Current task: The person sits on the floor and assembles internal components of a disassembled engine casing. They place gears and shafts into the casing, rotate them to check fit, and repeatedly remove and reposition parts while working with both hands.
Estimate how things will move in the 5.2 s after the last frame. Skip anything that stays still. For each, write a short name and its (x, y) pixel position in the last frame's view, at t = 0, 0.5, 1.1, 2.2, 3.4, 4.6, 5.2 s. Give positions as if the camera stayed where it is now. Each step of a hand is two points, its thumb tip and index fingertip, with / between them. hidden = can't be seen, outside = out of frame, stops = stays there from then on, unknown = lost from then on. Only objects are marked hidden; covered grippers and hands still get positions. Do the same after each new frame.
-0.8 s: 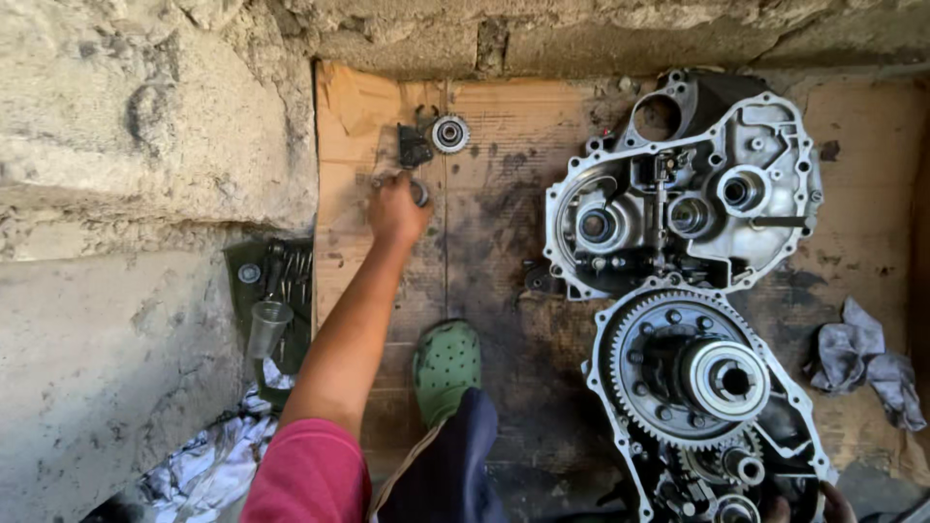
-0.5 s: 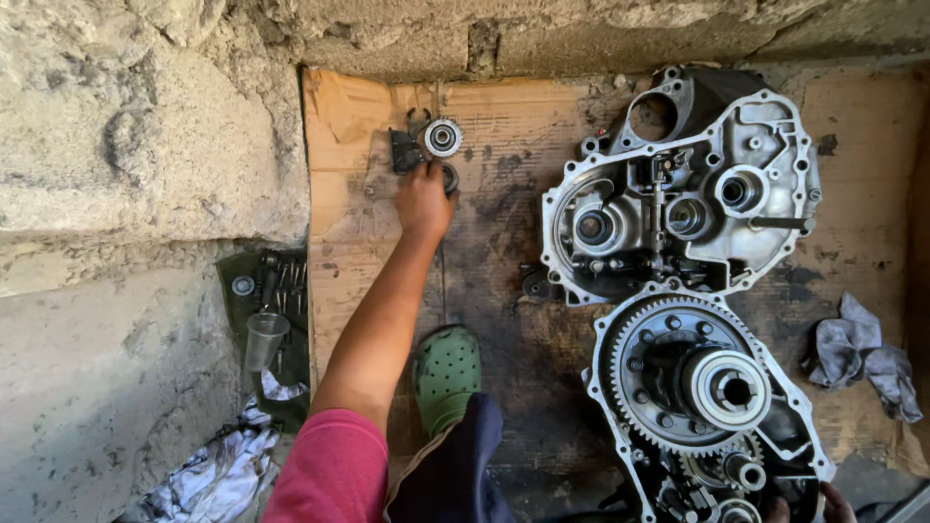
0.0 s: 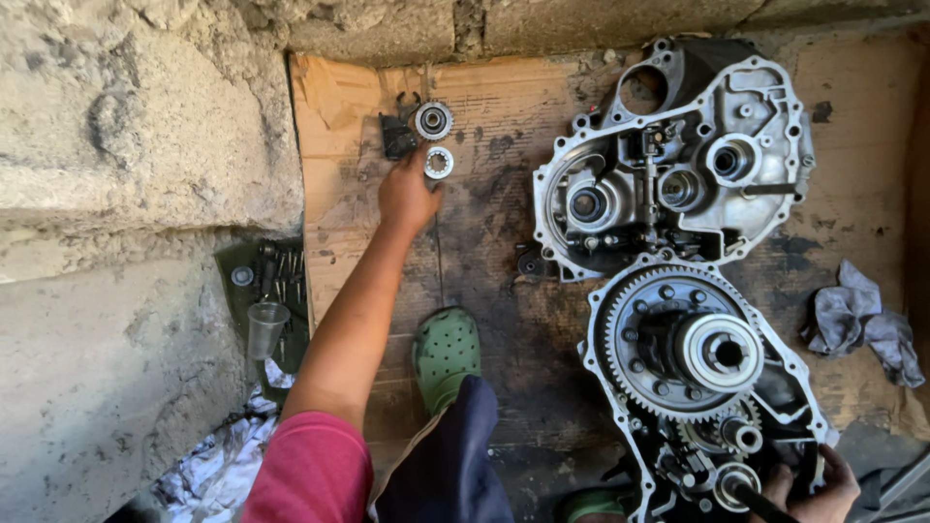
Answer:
round steel ball bearing: (735, 485) (735, 485) (735, 485) (735, 485) hidden (823, 497) (430, 209)
left hand: (447, 179)/(428, 131) (445, 157)/(437, 139) (409, 133)/(406, 131) (457, 177)/(441, 134) (793, 501)/(869, 455) (793, 507)/(846, 475) (464, 215)/(425, 186)
right hand: (782, 454)/(829, 448) (783, 462)/(823, 454) (781, 474)/(820, 466) (785, 457)/(829, 448) (840, 463)/(878, 441) (829, 462)/(871, 436) (790, 441)/(819, 418)

